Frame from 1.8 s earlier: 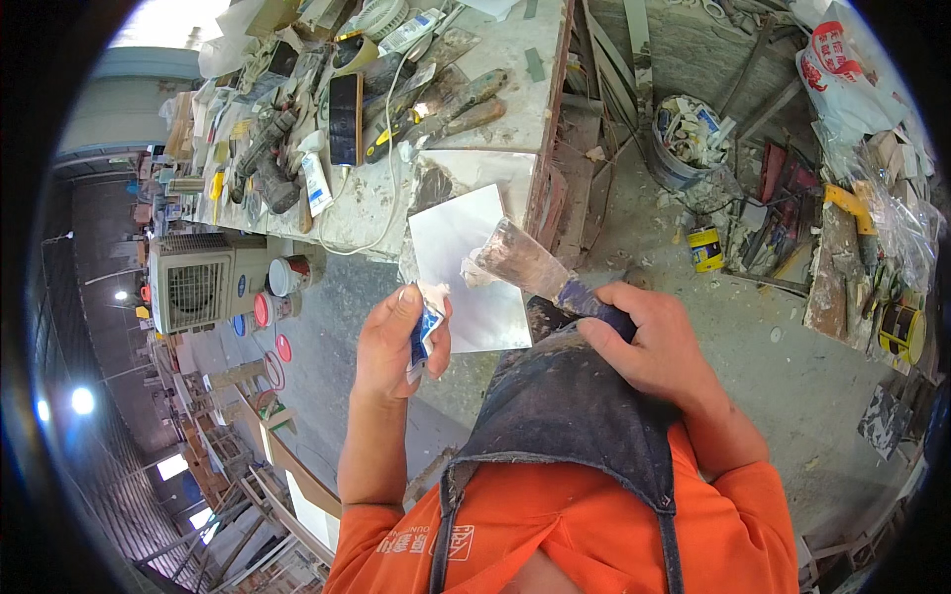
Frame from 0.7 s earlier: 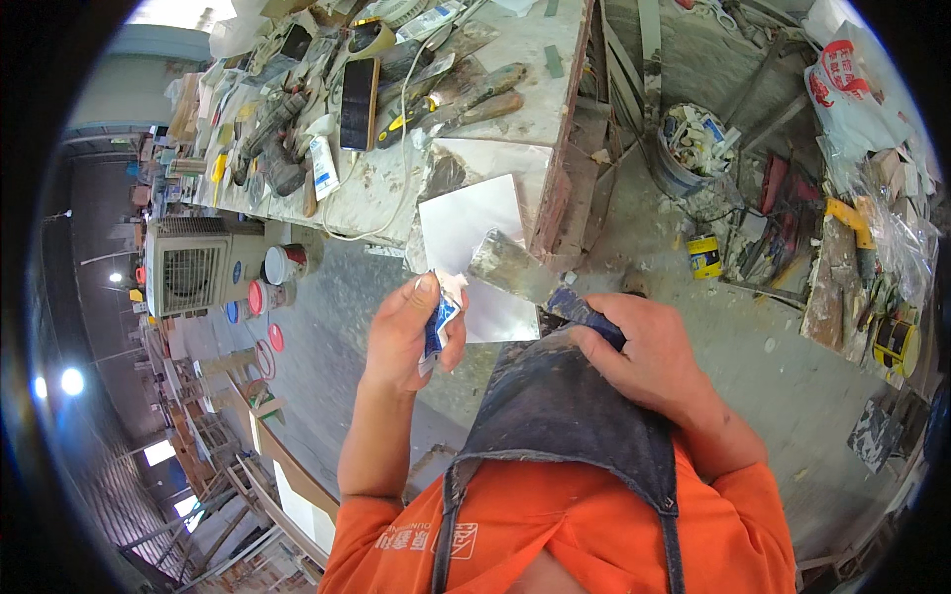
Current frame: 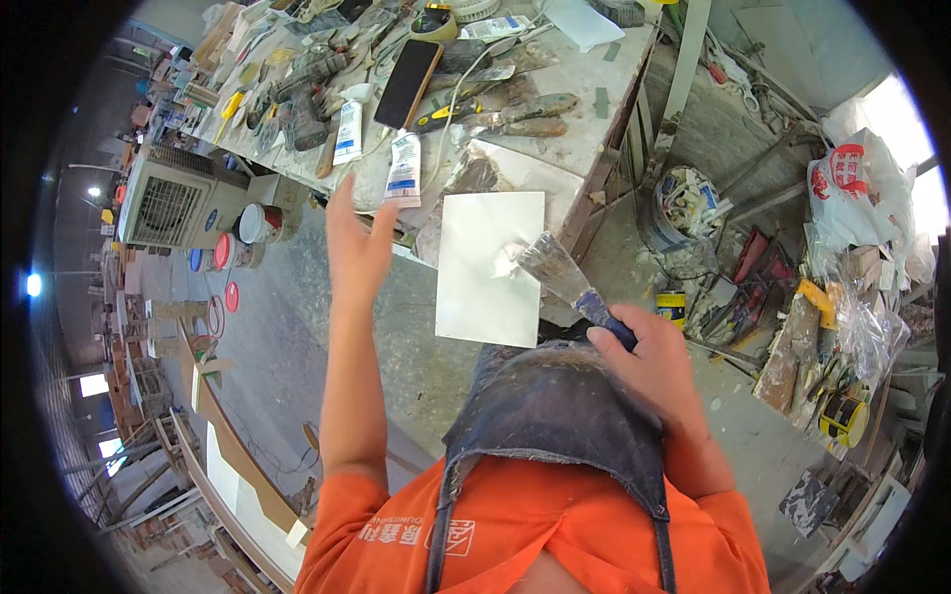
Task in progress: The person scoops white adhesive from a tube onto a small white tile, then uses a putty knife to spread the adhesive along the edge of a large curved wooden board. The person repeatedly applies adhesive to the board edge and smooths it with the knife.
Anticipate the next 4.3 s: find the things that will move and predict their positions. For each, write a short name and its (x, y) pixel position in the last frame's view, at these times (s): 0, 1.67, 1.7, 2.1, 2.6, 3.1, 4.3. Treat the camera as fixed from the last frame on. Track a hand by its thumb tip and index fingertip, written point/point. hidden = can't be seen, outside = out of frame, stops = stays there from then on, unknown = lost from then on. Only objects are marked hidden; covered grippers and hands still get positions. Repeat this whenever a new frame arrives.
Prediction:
small white tile: (490, 269) (317, 492) (319, 492) (301, 472) (233, 389) (195, 336) (157, 284)
blue-handled putty knife: (575, 290) (354, 480) (349, 478) (301, 467) (220, 368) (195, 313) (141, 272)
left hand: (386, 206)/(348, 180) (323, 523)/(325, 498) (323, 522)/(327, 497) (305, 499)/(312, 479) (234, 416)/(244, 402) (194, 360)/(203, 350) (154, 303)/(161, 295)
right hand: (599, 335)/(607, 319) (360, 482)/(361, 473) (352, 481)/(353, 471) (314, 464)/(308, 460) (224, 360)/(223, 360) (196, 306)/(198, 305) (139, 261)/(141, 264)

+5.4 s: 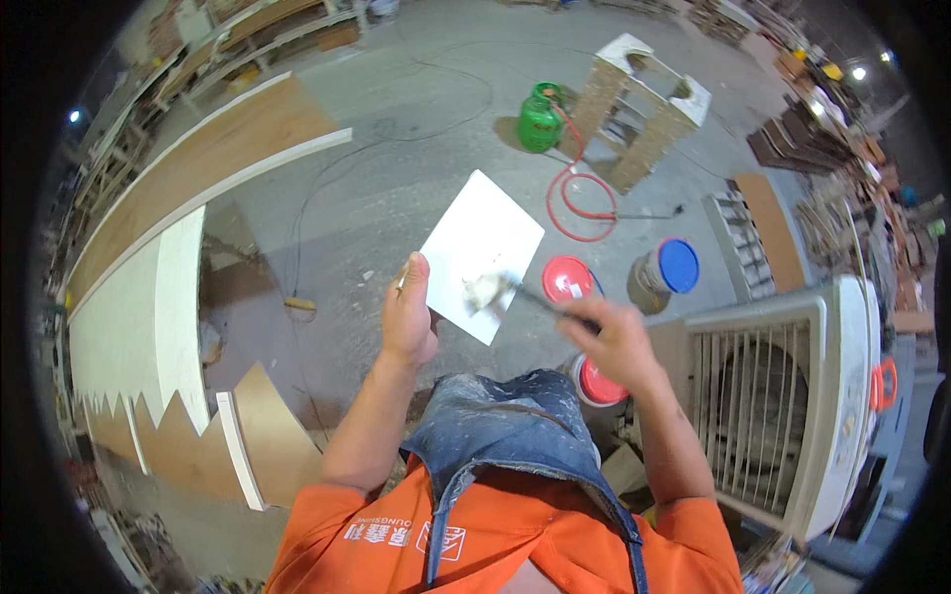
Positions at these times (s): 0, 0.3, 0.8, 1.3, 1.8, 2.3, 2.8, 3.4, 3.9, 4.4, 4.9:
small white tile: (480, 255) (462, 183) (471, 81) (419, 22) (365, 8) (324, 4) (285, 21) (226, 49) (195, 69) (170, 95) (141, 128)
blue-handled putty knife: (544, 303) (526, 186) (514, 83) (450, 24) (395, 4) outside (313, 7) (242, 29) (203, 52) (177, 78) (147, 111)
left hand: (413, 251)/(446, 249) (404, 191)/(431, 190) (427, 85)/(440, 93) (383, 26)/(397, 31) (337, 14)/(348, 17) (310, 9)/(313, 15) (269, 28)/(274, 32) (214, 54)/(218, 58) (188, 70)/(190, 76) (164, 100)/(167, 103) (133, 134)/(136, 136)
right hand: (564, 320)/(563, 302) (547, 212)/(543, 201) (534, 90)/(528, 85) (468, 26)/(466, 23) (409, 2)/(404, 3) outside (318, 1)/(313, 4) (248, 26)/(245, 29) (209, 47)/(205, 52) (184, 71)/(181, 76) (151, 105)/(149, 110)

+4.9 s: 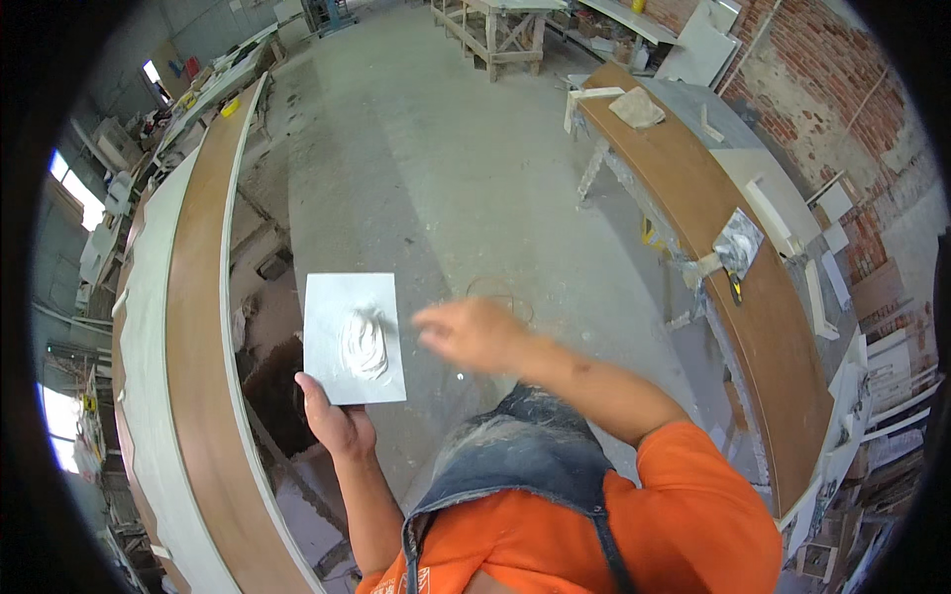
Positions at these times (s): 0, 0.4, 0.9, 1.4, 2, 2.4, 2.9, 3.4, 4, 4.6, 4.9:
small white tile: (354, 337) (298, 284) (265, 207) (260, 147) (234, 144) (217, 163) (210, 174) (202, 197) (201, 203) (198, 209) (191, 210)
blue-handled putty knife: (404, 328) (355, 260) (305, 175) (295, 124) (260, 120) (250, 138) (229, 151) (216, 179) (212, 167) (212, 173) (232, 162)
left hand: (299, 376)/(324, 346) (257, 323)/(275, 303) (233, 235)/(249, 225) (231, 164)/(245, 160) (219, 160)/(231, 163) (207, 174)/(215, 177) (203, 184)/(204, 191) (200, 206)/(197, 216) (200, 208)/(202, 220) (192, 219)/(193, 229) (207, 206)/(201, 223)
right hand: (429, 340)/(420, 324) (370, 259)/(364, 258) (318, 167)/(311, 170) (297, 124)/(296, 122) (270, 118)/(267, 119) (256, 127)/(252, 132) (234, 139)/(229, 147) (221, 166)/(214, 172) (221, 155)/(216, 163) (222, 158)/(219, 168) (235, 151)/(235, 165)

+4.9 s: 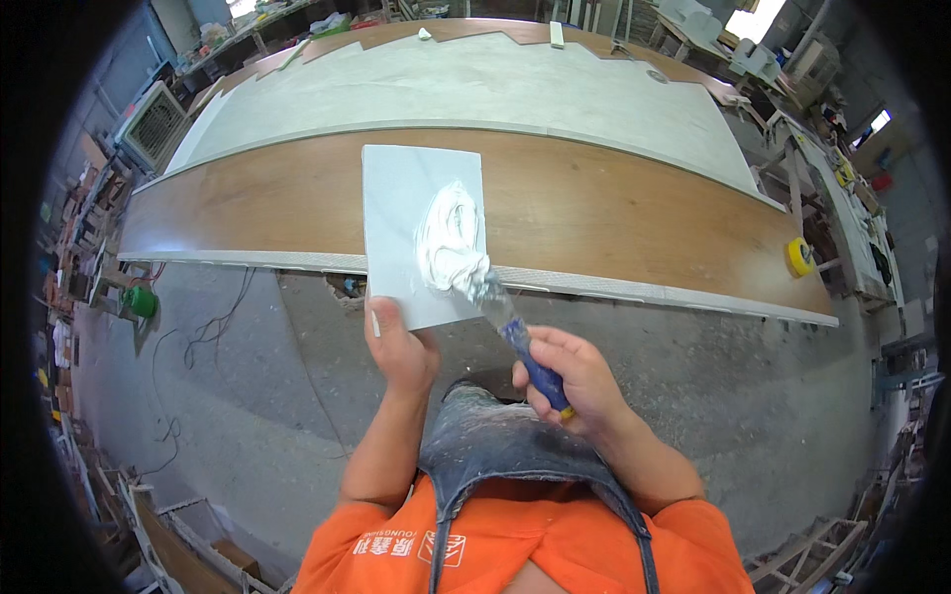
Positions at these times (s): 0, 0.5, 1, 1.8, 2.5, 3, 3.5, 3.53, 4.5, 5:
small white tile: (425, 235) (466, 296) (422, 240) (434, 252) (439, 223) (381, 261) (377, 274) (373, 276) (401, 273) (443, 292)
blue-handled putty knife: (516, 333) (526, 294) (482, 267) (505, 333) (508, 321) (467, 315) (480, 308) (486, 314) (517, 289) (468, 332)
left hand: (367, 298)/(391, 264) (414, 278)/(441, 277) (356, 258)/(390, 245) (380, 272)/(402, 256) (375, 259)/(400, 241) (316, 291)/(347, 266) (319, 315)/(347, 275) (314, 318)/(343, 279) (336, 328)/(366, 290) (397, 278)/(420, 277)
right hand: (538, 344)/(515, 336) (553, 288)/(542, 286) (510, 285)/(497, 260) (536, 354)/(523, 330) (528, 323)/(508, 316) (493, 342)/(478, 318) (497, 310)/(486, 315) (503, 317)/(491, 320) (543, 298)/(530, 283) (504, 329)/(502, 326)

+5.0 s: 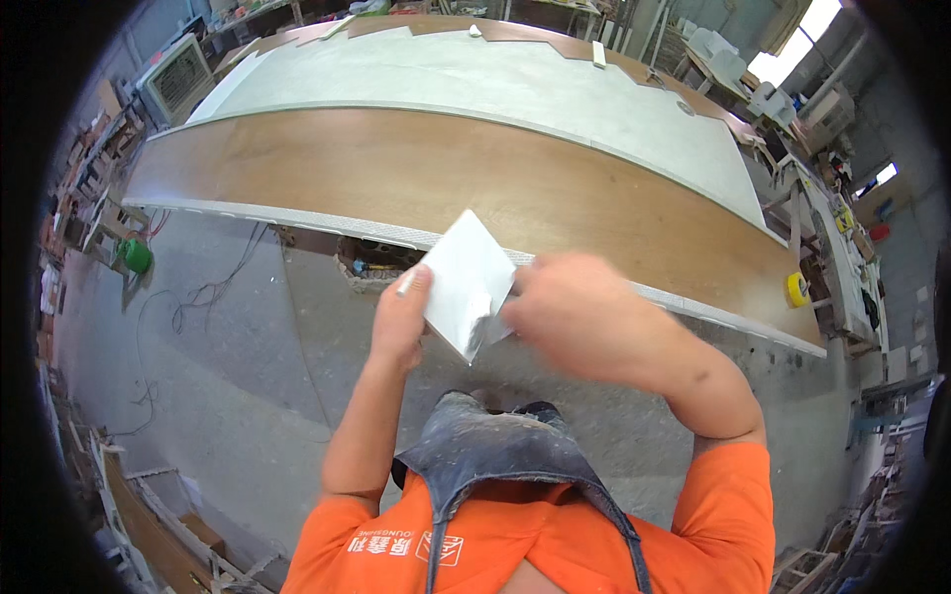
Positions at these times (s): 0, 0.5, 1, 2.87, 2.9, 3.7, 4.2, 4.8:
small white tile: (467, 282) (427, 230) (458, 230) (462, 190) (466, 192) (553, 216) (682, 253) (768, 311)
blue-handled putty knife: (502, 321) (509, 259) (536, 303) (548, 295) (546, 292) (637, 325) (702, 394) (751, 409)
left hand: (424, 264)/(443, 266) (374, 268)/(395, 252) (411, 253)/(427, 239) (420, 227)/(440, 214) (422, 232)/(439, 218) (482, 218)/(518, 208) (646, 250)/(660, 249) (752, 327)/(746, 313)
right hand: (538, 319)/(534, 317) (530, 272)/(521, 259) (567, 311)/(552, 289) (572, 299)/(555, 292) (570, 302)/(551, 296) (643, 360)/(650, 334) (713, 412)/(698, 399) (757, 428)/(745, 413)

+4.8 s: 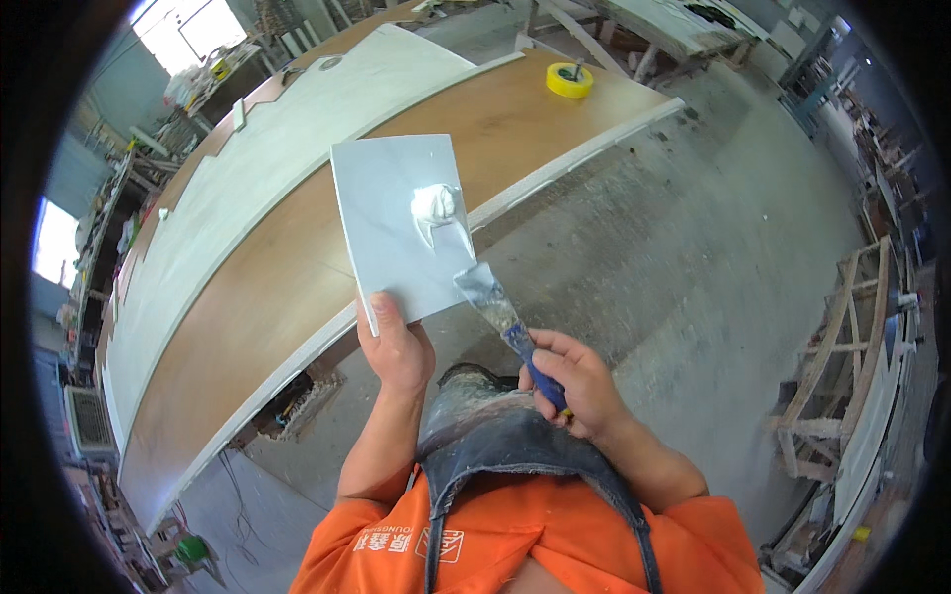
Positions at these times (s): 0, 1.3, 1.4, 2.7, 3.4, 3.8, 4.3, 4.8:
small white tile: (404, 226) (528, 78) (531, 86) (559, 89) (478, 84) (508, 99) (496, 107) (506, 102)
blue-handled putty knife: (516, 336) (599, 115) (600, 89) (635, 92) (565, 96) (567, 78) (580, 132) (575, 152)
left hand: (371, 293)/(382, 262) (496, 95)/(502, 97) (495, 94)/(503, 99) (514, 87)/(523, 94) (451, 104)/(463, 100) (462, 116)/(478, 113) (449, 122)/(469, 116) (452, 116)/(483, 105)
right hand: (541, 356)/(521, 339) (619, 118)/(606, 119) (614, 99)/(603, 96) (655, 89)/(638, 93) (585, 103)/(571, 106) (583, 85)/(571, 75) (608, 156)/(594, 134) (600, 157)/(583, 160)

